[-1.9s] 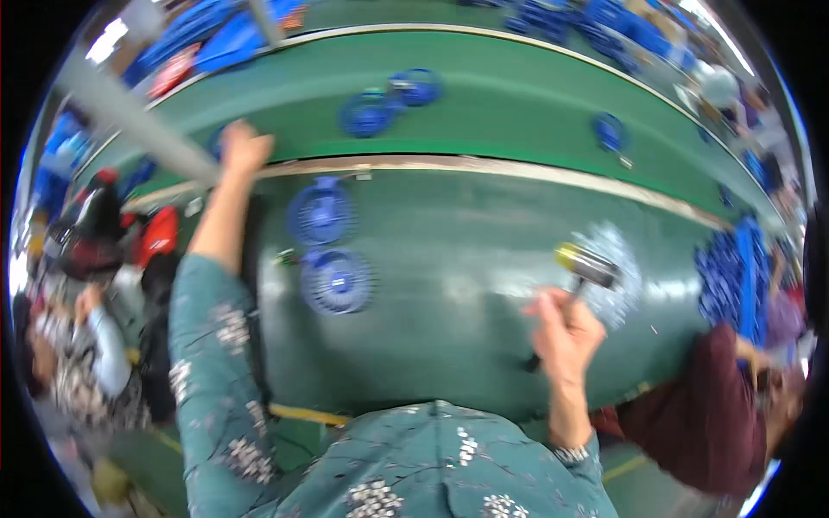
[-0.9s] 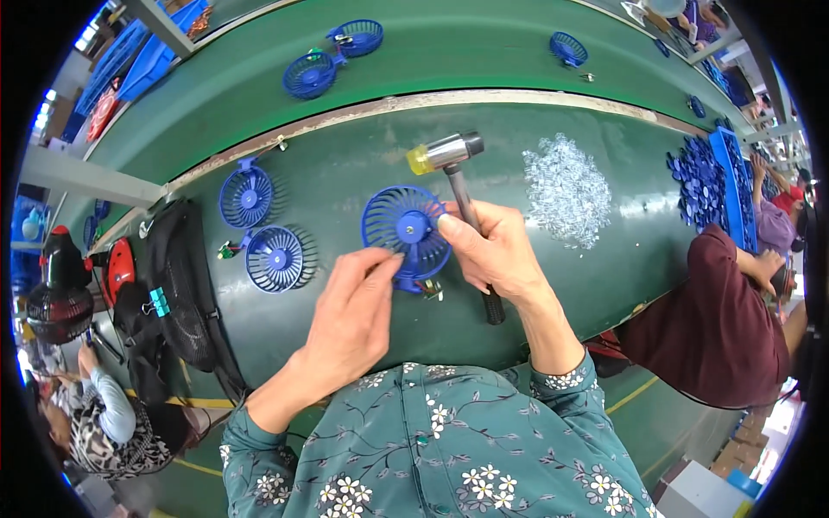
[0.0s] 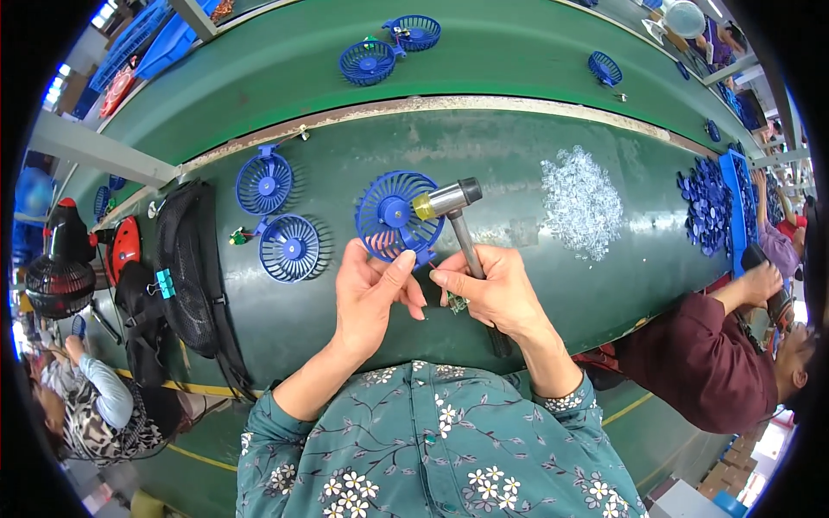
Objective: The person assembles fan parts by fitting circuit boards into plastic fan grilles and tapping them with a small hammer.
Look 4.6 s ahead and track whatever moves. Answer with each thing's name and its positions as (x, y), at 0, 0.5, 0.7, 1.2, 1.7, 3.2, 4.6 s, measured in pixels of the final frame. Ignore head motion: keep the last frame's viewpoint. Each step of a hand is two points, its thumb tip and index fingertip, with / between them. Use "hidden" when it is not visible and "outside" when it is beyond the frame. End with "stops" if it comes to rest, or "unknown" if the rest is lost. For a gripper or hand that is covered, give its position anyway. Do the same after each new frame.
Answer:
small hammer with yellow and black tips: (462, 236) (432, 275) (407, 277) (392, 285) (387, 301) (378, 279) (505, 231)
blue fan grille with circuit board: (399, 215) (401, 211) (399, 206) (405, 218) (425, 236) (400, 223) (408, 257)
left hand: (407, 252)/(395, 249) (408, 267)/(408, 241) (409, 275)/(394, 232) (387, 275)/(345, 222) (393, 292)/(350, 214) (372, 266)/(349, 226) (420, 294)/(425, 265)
right hand: (439, 275)/(439, 274) (441, 295)/(433, 289) (429, 299)/(416, 268) (412, 293)/(415, 257) (404, 310)/(414, 288) (410, 301)/(411, 280) (494, 255)/(493, 226)

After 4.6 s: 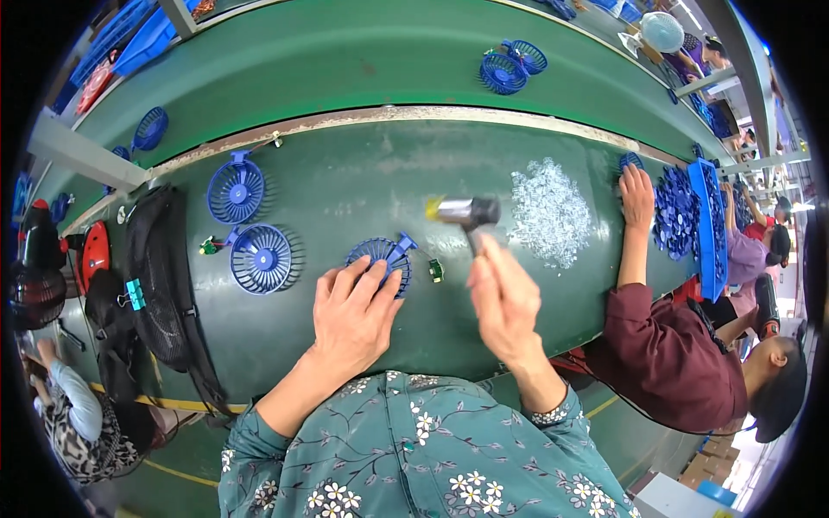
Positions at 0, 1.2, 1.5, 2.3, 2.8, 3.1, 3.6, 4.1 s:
small hammer with yellow and black tips: (477, 241) (521, 197) (465, 225) (452, 236) (458, 233) (502, 199) (457, 230) (418, 212)
blue fan grille with circuit board: (380, 268) (379, 284) (400, 296) (402, 303) (394, 285) (357, 142) (407, 43) (407, 43)
blue fan grille with circuit board: (119, 157) (119, 157) (119, 157) (119, 157) (119, 157) (119, 157) (180, 128) (325, 171)
left hand: (392, 304)/(396, 276) (390, 310)/(374, 252) (402, 326)/(394, 263) (409, 329)/(401, 262) (411, 313)/(384, 241) (365, 169)/(349, 133) (179, 145)/(171, 145) (304, 210)/(297, 211)
right hand: (466, 265)/(464, 237) (506, 217)/(508, 214) (452, 245)/(435, 255) (434, 255)/(419, 270) (427, 262)/(422, 253) (463, 217)/(463, 208) (438, 258)/(436, 257) (400, 236)/(394, 223)

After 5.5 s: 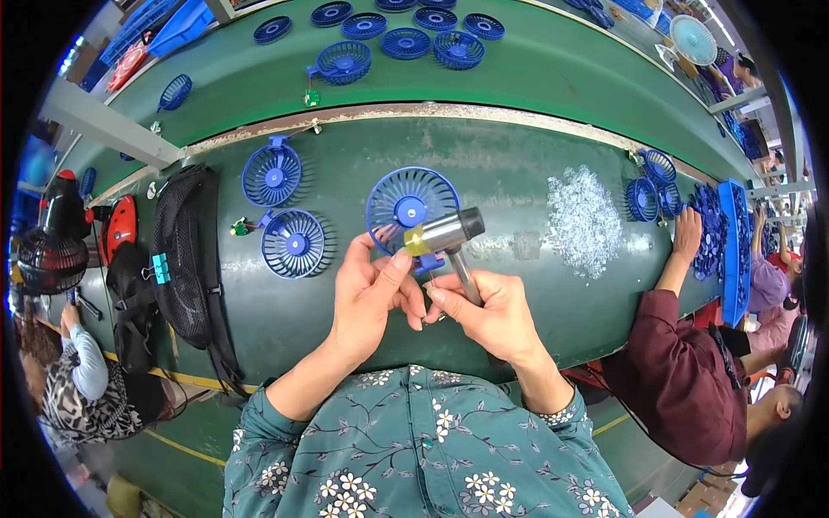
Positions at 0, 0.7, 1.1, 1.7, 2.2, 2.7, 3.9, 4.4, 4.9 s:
small hammer with yellow and black tips: (461, 269) (424, 303) (421, 315) (441, 292) (443, 265) (449, 266) (481, 194) (436, 196) (497, 206)
blue fan grille with circuit board: (412, 211) (410, 213) (426, 223) (425, 223) (409, 205) (423, 220) (427, 248) (411, 250) (409, 245)
blue fan grille with circuit board: (128, 154) (128, 154) (128, 154) (128, 154) (128, 154) (128, 154) (216, 100) (216, 170) (224, 196)
left hand: (401, 254)/(399, 238) (420, 272)/(392, 226) (418, 290)/(369, 225) (398, 274)/(358, 212) (399, 258)/(364, 214) (402, 264)/(372, 215) (232, 116)/(216, 95) (215, 191)/(216, 165) (411, 291)/(423, 263)
right hand: (436, 294)/(430, 289) (437, 311)/(433, 274) (439, 303)/(430, 265) (439, 299)/(438, 268) (422, 294)/(427, 259) (440, 287)/(436, 271) (458, 220)/(462, 234) (428, 220)/(443, 227) (495, 232)/(493, 208)

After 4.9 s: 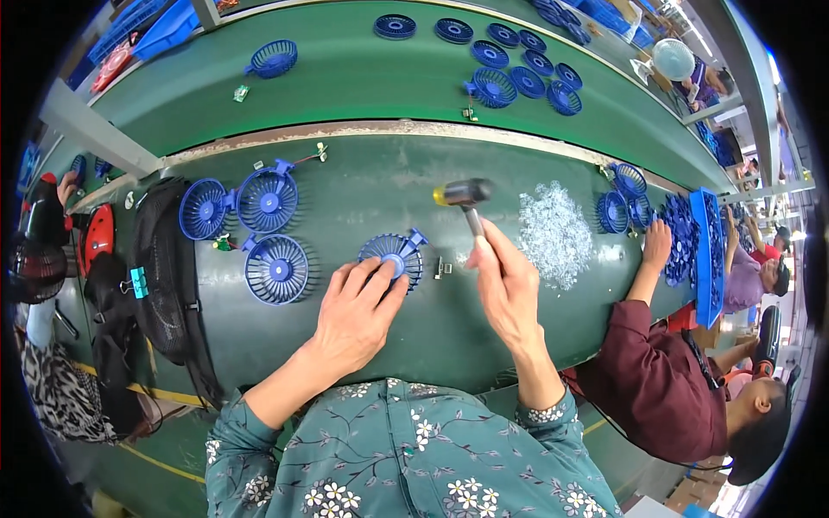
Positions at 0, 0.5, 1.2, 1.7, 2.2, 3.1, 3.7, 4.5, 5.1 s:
small hammer with yellow and black tips: (475, 224) (532, 228) (503, 228) (470, 241) (477, 242) (512, 228) (457, 256) (466, 209) (454, 233)
blue fan grille with circuit board: (390, 263) (389, 278) (396, 288) (413, 300) (411, 302) (405, 219) (413, 84) stops
blue fan grille with circuit board: (267, 201) (267, 201) (267, 201) (267, 201) (267, 201) (267, 201) (314, 211) (417, 265) (361, 223)
left hand: (390, 307)/(403, 280) (375, 317)/(388, 293) (397, 312)/(389, 250) (413, 330)/(415, 266) (411, 329)/(414, 265) (407, 236)/(387, 194) (322, 209)/(314, 223) (378, 273)/(394, 270) (368, 257)/(383, 248)
right hand: (473, 249)/(471, 226) (522, 243)/(529, 245) (476, 255)/(467, 251) (450, 258)/(433, 271) (452, 260)/(434, 271) (475, 239)/(475, 227) (428, 272)/(428, 254) (446, 227)/(434, 234) (419, 256)/(421, 260)

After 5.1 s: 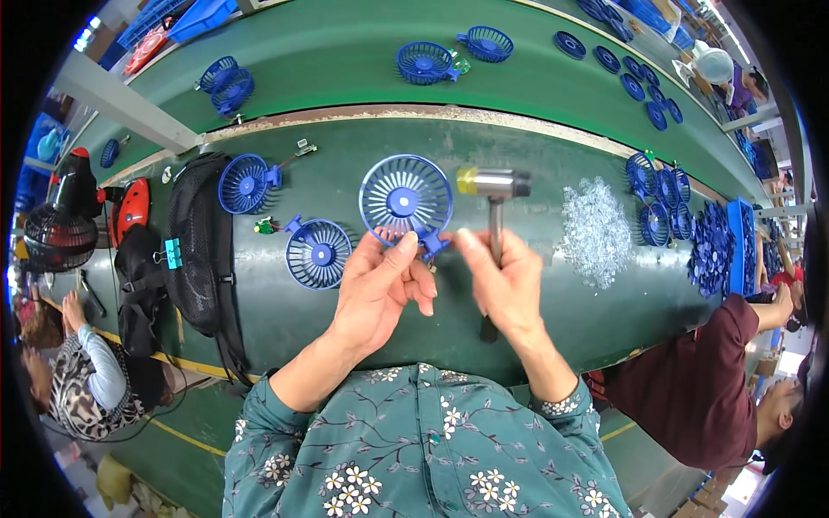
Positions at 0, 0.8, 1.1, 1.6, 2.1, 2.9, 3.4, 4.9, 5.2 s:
small hammer with yellow and black tips: (496, 220) (466, 249) (452, 276) (440, 315) (424, 335) (453, 271) (441, 275) (477, 244) (573, 199)
blue fan grille with circuit board: (405, 201) (415, 208) (419, 212) (437, 219) (455, 241) (430, 210) (457, 217) (417, 247) (410, 267)
left hand: (409, 238)/(423, 231) (412, 239)/(417, 242) (411, 253)/(419, 231) (422, 281)/(386, 211) (428, 291)/(385, 212) (417, 258)/(386, 204) (443, 245)/(430, 217) (418, 290)/(433, 268) (419, 308)/(424, 272)
right hand: (460, 240)/(461, 245) (447, 278)/(442, 281) (441, 301)/(437, 281) (454, 301)/(451, 259) (446, 319)/(435, 277) (450, 286)/(454, 257) (458, 278)/(453, 251) (500, 265)/(502, 242) (560, 213)/(569, 227)

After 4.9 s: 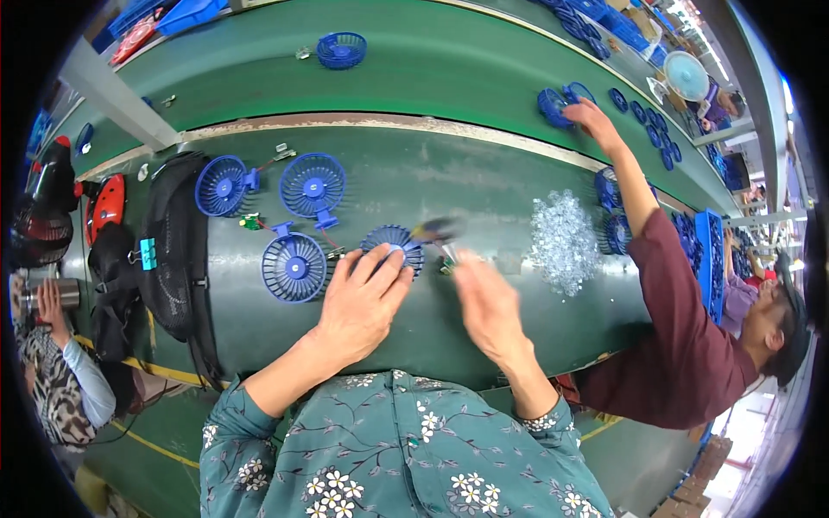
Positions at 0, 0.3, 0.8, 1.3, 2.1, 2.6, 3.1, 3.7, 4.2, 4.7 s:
small hammer with yellow and black tips: (448, 253) (540, 210) (538, 185) (499, 228) (480, 243) (513, 218) (447, 227) (482, 218) (462, 199) (434, 261)
blue fan grille with circuit board: (391, 254) (386, 273) (391, 272) (420, 283) (418, 284) (365, 119) (368, 81) stops
blue fan grille with circuit board: (312, 185) (312, 185) (312, 185) (312, 185) (312, 185) (312, 185) (397, 243) (425, 240) (408, 227) (386, 215)
left hand: (390, 297)/(405, 275) (391, 314)/(396, 279) (403, 298)/(391, 240) (414, 315)/(419, 252) (422, 318)/(413, 245) (365, 157)/(349, 123) (408, 292)/(408, 274) (398, 260)/(414, 260) (410, 256)/(428, 255) (392, 245)/(407, 243)
right hand: (470, 272)/(472, 251) (527, 223)/(536, 237) (536, 199)/(542, 200) (480, 247)/(464, 251) (449, 262)/(438, 255) (481, 231)/(479, 224) (430, 242)/(424, 247) (462, 239)/(444, 233) (445, 220)/(431, 220) (415, 287)/(419, 271)

